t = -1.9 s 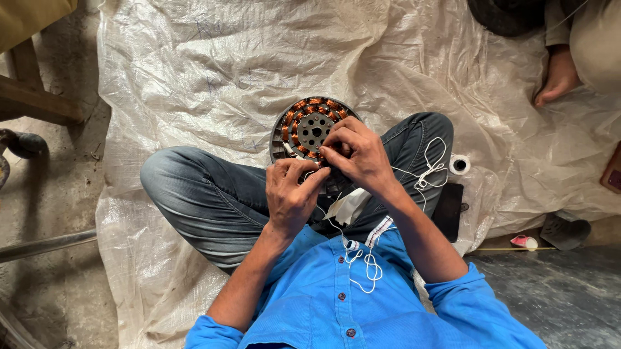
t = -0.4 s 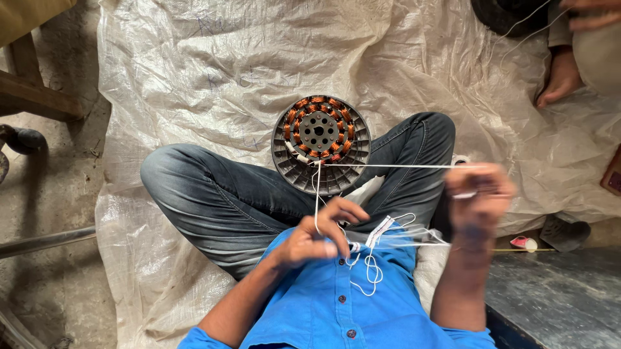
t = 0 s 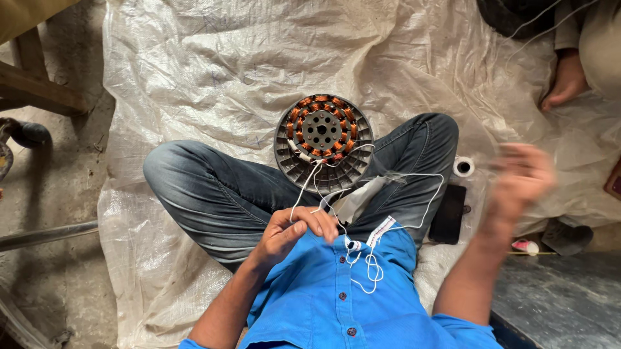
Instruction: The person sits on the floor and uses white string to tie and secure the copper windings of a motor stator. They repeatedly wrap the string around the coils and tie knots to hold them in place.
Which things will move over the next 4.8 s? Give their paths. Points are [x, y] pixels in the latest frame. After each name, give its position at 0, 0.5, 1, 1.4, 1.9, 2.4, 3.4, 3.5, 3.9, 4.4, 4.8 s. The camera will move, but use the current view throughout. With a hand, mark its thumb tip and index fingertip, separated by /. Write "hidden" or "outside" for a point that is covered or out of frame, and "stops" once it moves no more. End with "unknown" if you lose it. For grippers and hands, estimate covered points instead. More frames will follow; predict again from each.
white string: [325, 199] [314, 203] [353, 159] [391, 163] [359, 167] [318, 200] [364, 161] [361, 162] [353, 161] [337, 165] [371, 161]
left hand: [302, 230]/[316, 239] [313, 295]/[345, 280] [311, 262]/[325, 275] [275, 220]/[283, 232] [312, 244]/[325, 252] [325, 252]/[342, 246] [324, 249]/[338, 240] [330, 251]/[343, 241] [328, 251]/[342, 243] [332, 257]/[345, 249] [323, 252]/[335, 245]
right hand: [515, 157]/[510, 148] [362, 160]/[377, 132] [446, 166]/[440, 171] [566, 167]/[568, 149] [435, 146]/[453, 152] [341, 180]/[348, 170] [479, 143]/[488, 139] [423, 149]/[436, 140] [400, 163]/[402, 160] [357, 174]/[366, 157] [517, 154]/[511, 155]

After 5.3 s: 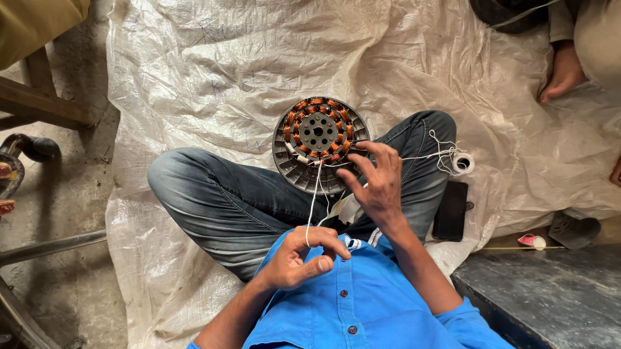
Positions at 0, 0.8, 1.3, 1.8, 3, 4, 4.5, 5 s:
white string: [330, 166] [332, 165] [378, 168] [342, 162] [393, 166] [333, 164] [327, 203] [320, 210]
left hand: [331, 266]/[344, 257] [300, 215]/[336, 241] [312, 167]/[305, 176] [324, 141]/[313, 135] [318, 172]/[318, 159] [319, 174]/[319, 161] [316, 173]/[317, 161] [313, 169]/[315, 158]
right hand: [344, 174]/[353, 159] [347, 190]/[347, 175] [329, 186]/[328, 180] [335, 179]/[337, 173] [325, 146]/[329, 135] [322, 191]/[331, 184] [350, 301]/[352, 285] [342, 293]/[343, 292]

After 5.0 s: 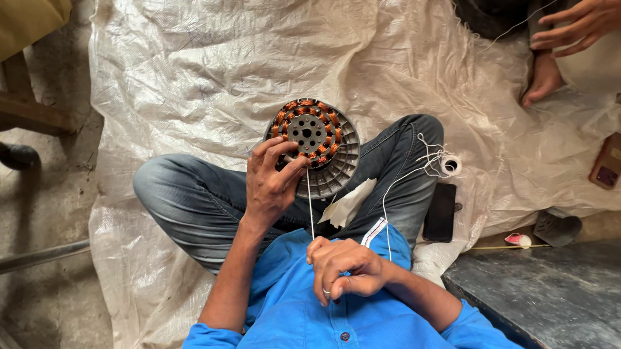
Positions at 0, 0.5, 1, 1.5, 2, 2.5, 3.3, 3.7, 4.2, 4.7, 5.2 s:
white string: [311, 213] [313, 184] [386, 202] [343, 216] [331, 198] [331, 199] [320, 207] [320, 208] [322, 175] [310, 216] [313, 214]
left hand: [303, 173]/[304, 161] [324, 223]/[332, 215] [303, 243]/[323, 238] [338, 200]/[333, 187] [323, 201]/[320, 199] [310, 192]/[313, 193] [303, 182]/[297, 179] [309, 182]/[311, 174] [337, 235]/[335, 225] [345, 246]/[349, 231] [359, 255]/[367, 251]
right hand: [335, 295]/[337, 294] [337, 295]/[339, 280] [406, 155]/[403, 147] [348, 194]/[342, 183] [332, 197]/[334, 187] [337, 183]/[339, 176] [321, 152]/[321, 146] [313, 158]/[314, 149] [332, 205]/[331, 194] [313, 298]/[299, 293] [343, 317]/[339, 288]

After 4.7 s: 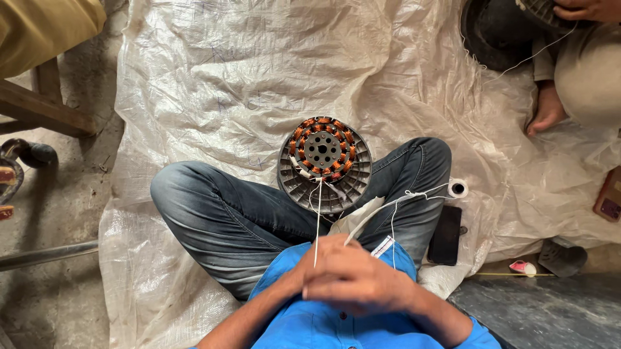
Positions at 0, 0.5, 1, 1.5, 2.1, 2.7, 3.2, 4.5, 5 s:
white string: [318, 223] [324, 220] [348, 221] [357, 203] [354, 182] [340, 183] [358, 179] [373, 175] [350, 183]
left hand: [350, 256]/[355, 241] [365, 264]/[373, 261] [368, 295]/[379, 291] [339, 290]/[358, 287] [318, 292]/[336, 291] [332, 278]/[348, 278] [336, 275]/[350, 274] [333, 277]/[344, 275] [334, 283]/[347, 280]
right hand: [320, 302]/[307, 295] [350, 321]/[347, 291] [363, 201]/[359, 190] [362, 211]/[351, 205] [483, 207]/[474, 207] [364, 191]/[374, 171] [469, 168]/[474, 165] [508, 171]/[507, 170] [400, 194]/[398, 196]

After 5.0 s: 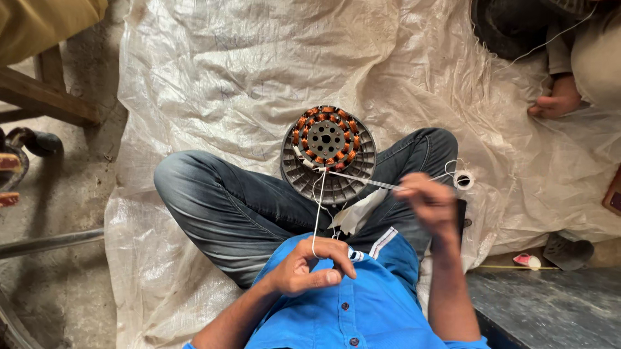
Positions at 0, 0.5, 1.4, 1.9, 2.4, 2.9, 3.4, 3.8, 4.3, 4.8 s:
white string: [354, 178] [345, 172] [325, 189] [327, 183] [330, 174] [344, 165] [327, 158] [326, 159] [335, 180] [335, 181]
left hand: [336, 282]/[349, 278] [344, 294]/[358, 287] [323, 237]/[337, 233] [304, 212]/[329, 202] [308, 132]/[311, 137] [325, 163]/[324, 154] [321, 174]/[321, 165] stops
right hand: [405, 189]/[403, 191] [409, 176]/[420, 160] [372, 184]/[373, 177] [334, 204]/[329, 193] [333, 200]/[332, 193] [340, 181]/[341, 176] [323, 145]/[325, 138] [320, 146]/[324, 138] [345, 202]/[348, 197] [344, 200]/[354, 182]

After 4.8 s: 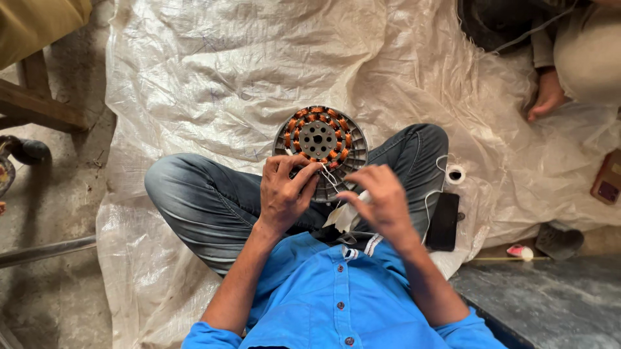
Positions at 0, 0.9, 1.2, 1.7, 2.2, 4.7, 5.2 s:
white string: [332, 180] [323, 185] [317, 185] [318, 178] [322, 185] [328, 214] [326, 215]
right hand: [341, 199]/[351, 181] [324, 198]/[331, 183] [324, 201]/[326, 194] [316, 187]/[319, 178] [350, 207]/[341, 211] [338, 244]/[341, 247] [337, 243]/[339, 246]

